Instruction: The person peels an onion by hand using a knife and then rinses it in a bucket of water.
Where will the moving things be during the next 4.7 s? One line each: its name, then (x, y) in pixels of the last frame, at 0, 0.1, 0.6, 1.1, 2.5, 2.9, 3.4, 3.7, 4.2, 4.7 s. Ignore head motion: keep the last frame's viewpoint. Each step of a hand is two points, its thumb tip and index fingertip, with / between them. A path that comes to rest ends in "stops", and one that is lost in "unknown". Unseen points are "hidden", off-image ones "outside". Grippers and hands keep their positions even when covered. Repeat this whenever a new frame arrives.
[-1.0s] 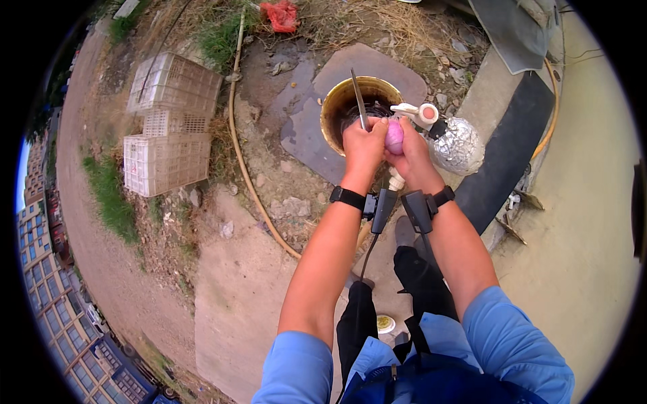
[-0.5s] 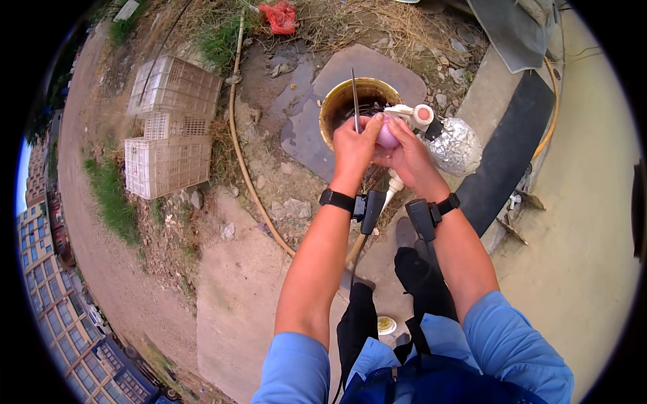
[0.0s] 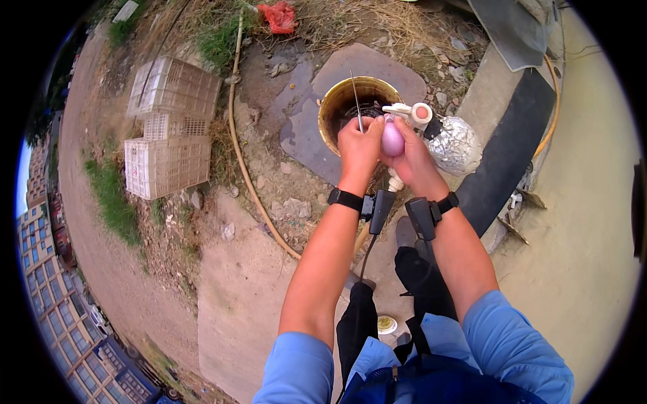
peeled purple onion: (392, 138) (394, 137) (399, 127) (400, 133) (395, 145) (396, 155) (393, 177) (391, 184) (382, 223) (386, 226)
steel knife: (359, 111) (362, 107) (354, 97) (364, 113) (373, 105) (365, 109) (367, 122) (383, 143) hidden hidden
left hand: (380, 122)/(378, 124) (382, 121)/(380, 123) (379, 108)/(382, 108) (387, 114)/(388, 117) (383, 106)/(390, 115) (364, 109)/(376, 129) (374, 131)/(367, 131) (363, 117)/(360, 117) (394, 95)/(402, 103) (388, 98)/(395, 112)
right hand: (399, 118)/(383, 118) (400, 118)/(384, 118) (408, 111)/(386, 108) (407, 114)/(394, 114) (400, 121)/(396, 127) (402, 134)/(394, 141) (391, 163)/(377, 166) (386, 165)/(377, 173) (374, 206)/(370, 214) (379, 210)/(375, 216)

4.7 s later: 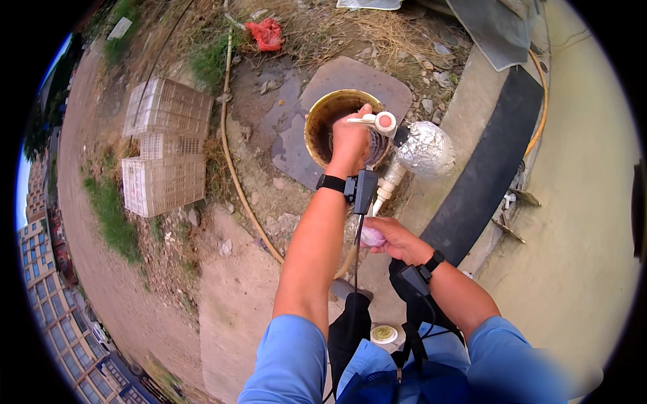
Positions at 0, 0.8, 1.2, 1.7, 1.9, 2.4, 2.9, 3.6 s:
peeled purple onion: (372, 235) (360, 215) (364, 161) (360, 137) (367, 159) (390, 200) (396, 216) (330, 283)
steel knife: hidden (351, 175) (287, 184) (276, 202) (301, 148) (353, 89) (386, 76) (198, 312)
white tap handle with red cap: (385, 121) (385, 121) (385, 121) (385, 121) (385, 121) (387, 122) (389, 122) (329, 187)
left hand: (365, 110)/(372, 123) (350, 186)/(355, 188) (291, 189)/(296, 189) (294, 199)/(297, 203) (331, 164)/(320, 154) (390, 123)/(355, 124) (390, 113)/(365, 102) (212, 321)/(214, 318)
right hand: (363, 220)/(361, 226) (351, 205)/(349, 209) (368, 139)/(357, 150) (357, 119)/(360, 120) (357, 144)/(365, 142) (380, 188)/(385, 182) (387, 204)/(389, 196) (307, 287)/(313, 242)

